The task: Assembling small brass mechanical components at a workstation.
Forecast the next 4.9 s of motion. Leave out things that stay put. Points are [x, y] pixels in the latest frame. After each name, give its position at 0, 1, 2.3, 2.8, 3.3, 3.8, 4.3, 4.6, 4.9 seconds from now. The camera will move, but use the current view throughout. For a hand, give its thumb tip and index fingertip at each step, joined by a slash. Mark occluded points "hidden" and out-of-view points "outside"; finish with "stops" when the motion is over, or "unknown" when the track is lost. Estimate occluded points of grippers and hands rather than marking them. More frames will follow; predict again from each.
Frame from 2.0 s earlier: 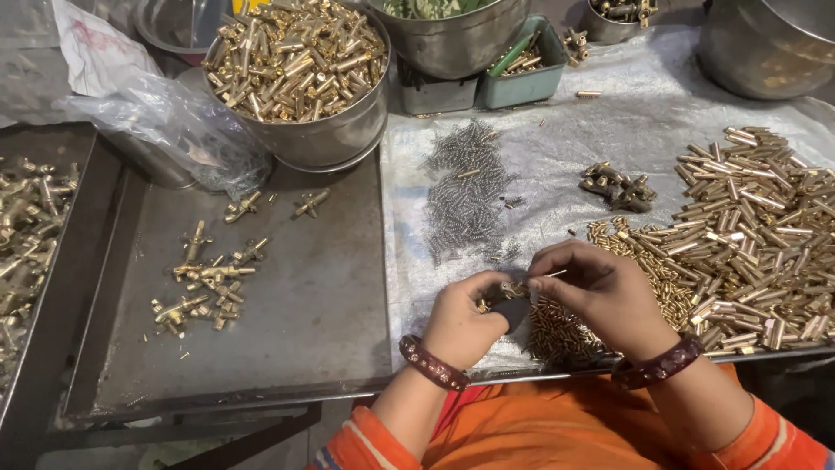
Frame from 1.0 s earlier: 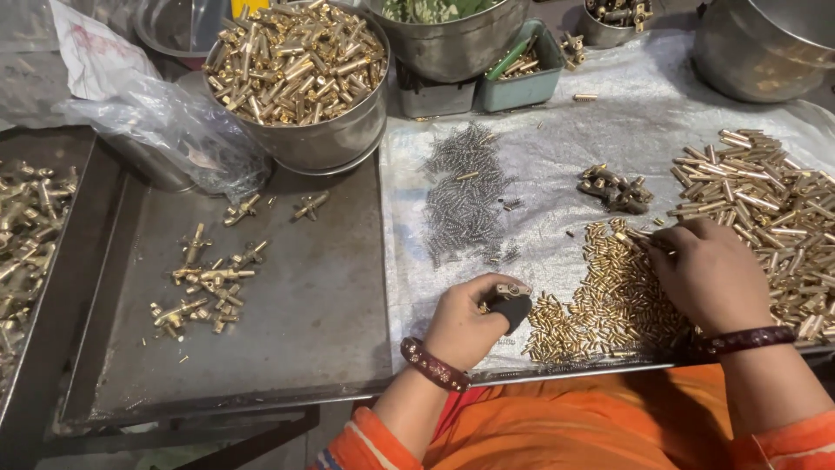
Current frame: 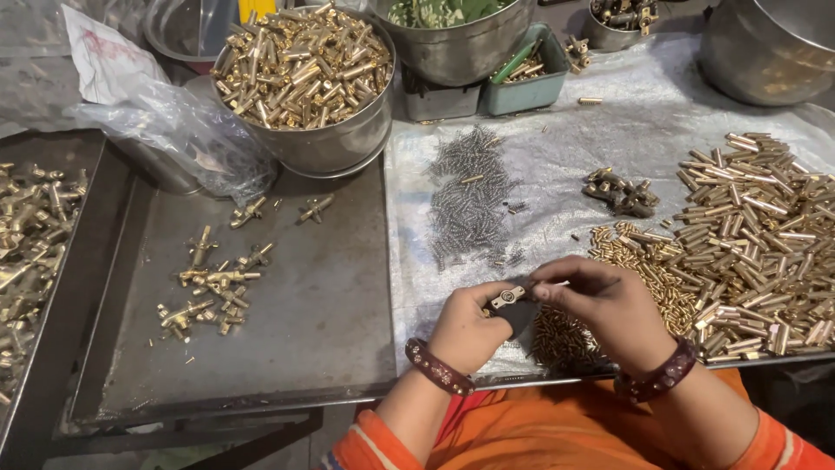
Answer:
brass valve body with flange: [508, 298] [503, 309] [499, 324] hidden hidden hidden hidden hidden hidden
brass valve body with flange: hidden hidden hidden [635, 200] [616, 196] [505, 294] [497, 286] [505, 296] [516, 306]
brass spindle rod: hidden hidden hidden hidden hidden hidden hidden [637, 232] [523, 285]
left hand: [518, 314]/[528, 296] [506, 286]/[520, 307] [500, 292]/[513, 305] [514, 310]/[521, 318] [517, 300]/[527, 284] [520, 310]/[525, 287] [509, 300]/[519, 285] [521, 308]/[523, 298] [512, 331]/[527, 305]
right hand: [541, 296]/[531, 284] [546, 297]/[539, 267] [515, 316]/[524, 305] [633, 217]/[635, 198] [608, 208]/[615, 196] [565, 259]/[553, 237] [618, 238]/[623, 219] [634, 235]/[638, 221] [541, 282]/[527, 265]

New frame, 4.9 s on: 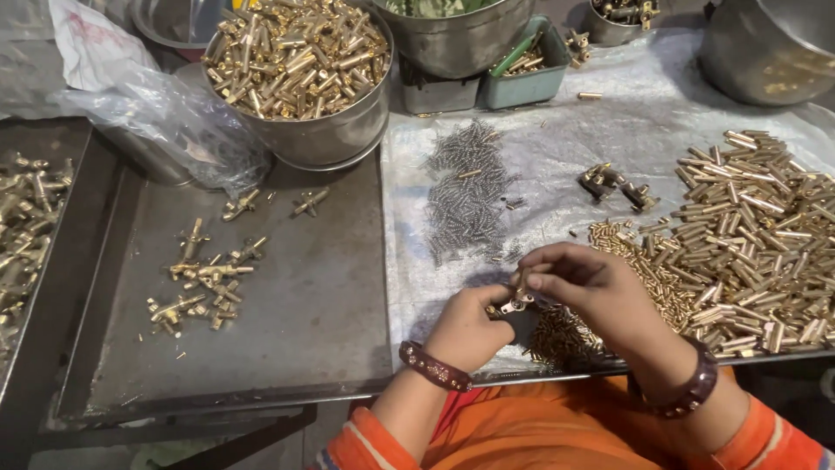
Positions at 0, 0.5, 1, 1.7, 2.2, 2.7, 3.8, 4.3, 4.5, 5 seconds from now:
brass valve body with flange: [514, 302] [503, 320] [496, 302] [490, 298] [489, 314] [487, 315] hidden hidden hidden hidden
tarnished brass valve body: [639, 197] [639, 197] [639, 197] [639, 197] [639, 197] [639, 197] hidden [630, 194] [627, 204] [502, 232]
left hand: [509, 327]/[524, 301] [519, 302]/[528, 313] [494, 276]/[511, 289] [483, 263]/[501, 294] [492, 275]/[507, 287] [492, 275]/[508, 290] [549, 256]/[560, 232] [527, 254]/[533, 242] [536, 258]/[539, 247] [516, 249]/[511, 215]
right hand: [540, 278]/[525, 261] [531, 311]/[515, 274] [553, 298]/[547, 281] [514, 300]/[507, 286] [506, 307]/[508, 296] [505, 310]/[512, 300] [600, 205]/[615, 166] [614, 207]/[627, 180] [614, 215]/[626, 196] [536, 261]/[525, 226]

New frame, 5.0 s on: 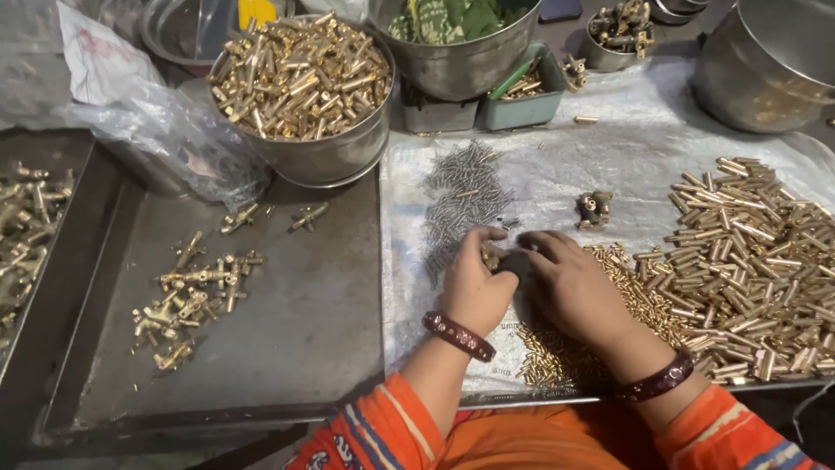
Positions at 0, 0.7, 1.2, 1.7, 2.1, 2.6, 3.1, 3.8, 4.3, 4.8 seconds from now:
tarnished brass valve body: [496, 256] [512, 272] [503, 260] [505, 261] [513, 268] [515, 272] [518, 273] [520, 276] [521, 277] [488, 259]
left hand: [509, 271]/[504, 238] [515, 292]/[500, 248] [510, 276]/[495, 238] [508, 278]/[499, 239] [520, 286]/[512, 253] [519, 292]/[514, 256] [520, 294]/[515, 259] [521, 297]/[515, 257] [522, 299]/[515, 257] [506, 263]/[491, 235]
right hand: [529, 283]/[518, 249] [531, 293]/[520, 266] [524, 294]/[517, 271] [525, 295]/[520, 270] [532, 287]/[524, 259] [536, 281]/[529, 257] [536, 282]/[530, 259] [533, 279]/[530, 258] [531, 278]/[529, 259] [537, 268]/[539, 252]

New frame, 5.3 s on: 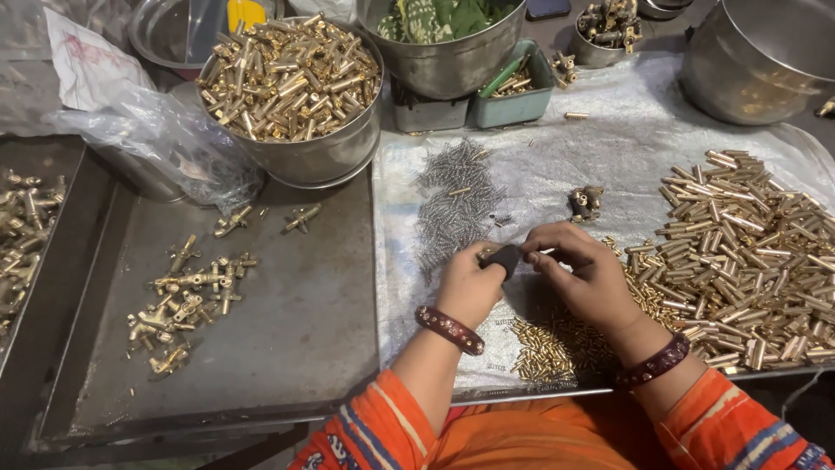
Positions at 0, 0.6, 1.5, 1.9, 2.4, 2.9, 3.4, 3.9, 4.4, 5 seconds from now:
tarnished brass valve body: [488, 256] [494, 256] [504, 264] [514, 275] [515, 280] stops
left hand: [505, 261]/[510, 255] [510, 271]/[508, 257] [514, 278]/[509, 264] [520, 291]/[517, 268] [517, 297]/[511, 279] [521, 299]/[512, 279] [520, 301]/[511, 279] [518, 301]/[512, 281] [520, 301]/[514, 281] [524, 298]/[517, 276]
right hand: [537, 262]/[529, 248] [533, 260]/[530, 247] [532, 261]/[521, 252] [535, 260]/[527, 255] [529, 273]/[523, 264] stops

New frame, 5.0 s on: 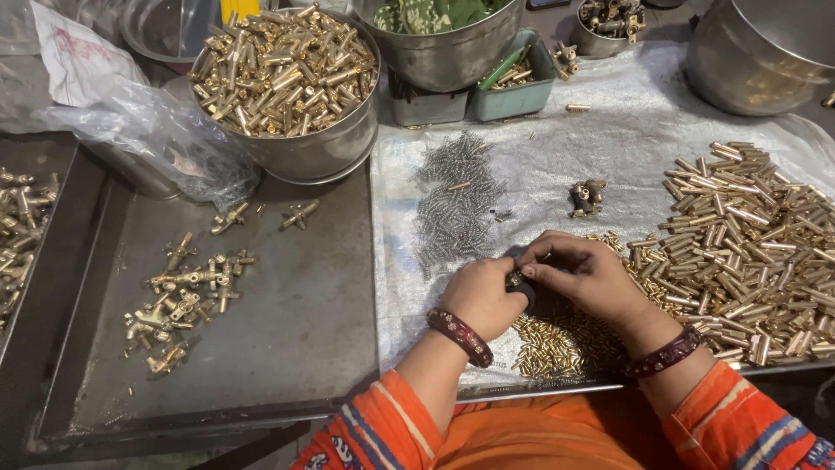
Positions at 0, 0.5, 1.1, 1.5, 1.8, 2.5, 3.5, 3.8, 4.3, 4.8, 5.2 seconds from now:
dark brass valve body: [584, 204] [584, 204] [584, 204] [584, 204] [584, 204] [584, 204] [584, 204] [584, 204] [584, 204] [575, 214] [566, 225]
right hand: [530, 273]/[523, 263] [528, 276]/[521, 270] [528, 278]/[521, 273] [528, 276]/[521, 262] [526, 278]/[521, 270] [527, 276]/[526, 269] [530, 273]/[526, 269] [530, 272]/[527, 269] [550, 240]/[558, 218] [557, 236]/[566, 215] [557, 244]/[560, 222]

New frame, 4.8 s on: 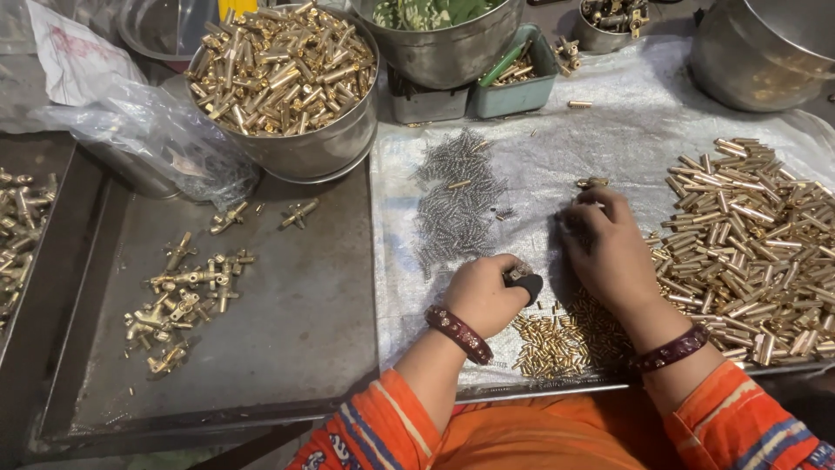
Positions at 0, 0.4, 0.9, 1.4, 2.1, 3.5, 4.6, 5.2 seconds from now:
tarnished brass valve body: [518, 273] [518, 272] [517, 273] [518, 274] [518, 276] [525, 279] [496, 250] [496, 246]
dark brass valve body: [579, 211] [570, 223] [568, 220] [544, 219] stops
left hand: [538, 283]/[524, 276] [537, 283]/[523, 274] [536, 283]/[524, 275] [537, 284]/[523, 278] [532, 290]/[521, 275] [527, 299]/[520, 278] [508, 264]/[506, 247] [505, 263]/[515, 239]
right hand: [561, 233]/[570, 212] [561, 241]/[564, 219] [568, 239]/[587, 206] [555, 249]/[560, 215] [545, 254]/[546, 237] [545, 254]/[554, 242] [552, 250]/[551, 233] [559, 288]/[553, 268]

